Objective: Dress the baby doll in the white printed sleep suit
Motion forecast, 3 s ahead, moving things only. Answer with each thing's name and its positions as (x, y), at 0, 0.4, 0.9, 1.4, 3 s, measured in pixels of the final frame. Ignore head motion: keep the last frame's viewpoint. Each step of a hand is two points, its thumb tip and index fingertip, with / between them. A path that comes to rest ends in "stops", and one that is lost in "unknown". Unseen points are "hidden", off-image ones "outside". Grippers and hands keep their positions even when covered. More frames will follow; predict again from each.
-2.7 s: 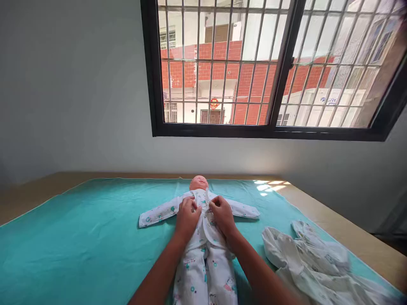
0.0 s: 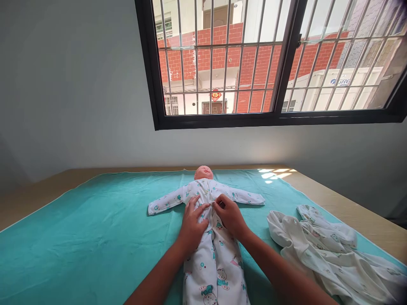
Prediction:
left hand: (205, 220)/(211, 206) (206, 219)/(211, 207) (203, 222)/(210, 206) (203, 222)/(211, 206) (160, 207)/(163, 200)
right hand: (214, 203)/(216, 208) (214, 203)/(217, 206) (213, 204)/(216, 208) (214, 203)/(218, 208) (253, 198)/(250, 199)

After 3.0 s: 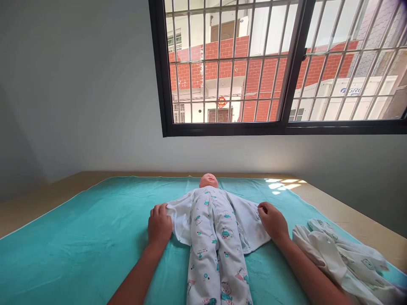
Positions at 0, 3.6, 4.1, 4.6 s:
baby doll: (211, 208) (216, 207) stops
white printed sleep suit top: (215, 216) (194, 219) (196, 220) (194, 225)
left hand: (166, 213)/(169, 206) (152, 205)/(154, 209) (148, 207)/(150, 209) (155, 206)/(157, 209)
right hand: (259, 209)/(256, 210) (191, 204)/(195, 197) (198, 195)/(202, 189) unknown

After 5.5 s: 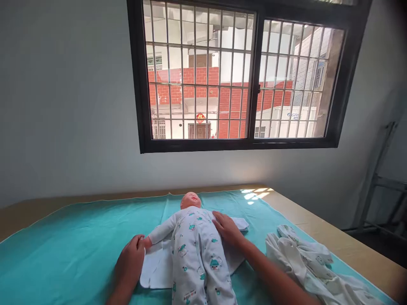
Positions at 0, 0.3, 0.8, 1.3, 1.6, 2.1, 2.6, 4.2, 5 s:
baby doll: (195, 229) (195, 229) (195, 229) (191, 225) (190, 225) (184, 229) (175, 228) (187, 232) (187, 232)
white printed sleep suit top: (194, 246) (199, 242) (215, 240) (219, 241) (221, 240) (214, 242) (204, 245) (191, 245) (191, 245)
white printed sleep suit pants: (200, 263) (200, 263) (200, 263) (200, 263) (200, 263) (200, 263) (200, 263) (191, 269) (193, 279)
left hand: (142, 238)/(146, 242) (138, 240)/(143, 240) (187, 219)/(187, 219) (213, 231)/(213, 212) (214, 230)/(211, 214) (205, 211)/(201, 207) (192, 201)/(191, 200) (175, 228)/(170, 223) (181, 228)/(176, 230)
right hand: (213, 220)/(210, 213) (232, 220)/(228, 222) (243, 218)/(243, 223) (244, 220)/(242, 221) (250, 215)/(247, 217) (252, 215)/(248, 215) (252, 215)/(249, 216) (206, 233)/(206, 216) (205, 239)/(205, 225)

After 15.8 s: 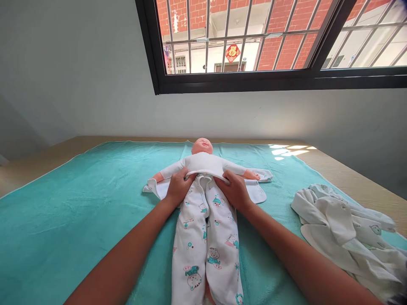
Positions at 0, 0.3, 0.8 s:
white printed sleep suit pants: (206, 239) (206, 237) (207, 227)
left hand: (196, 172)/(188, 181) (196, 183)/(189, 184) (189, 216)/(190, 192)
right hand: (217, 178)/(226, 185) (218, 177)/(226, 185) (222, 197)/(223, 193)

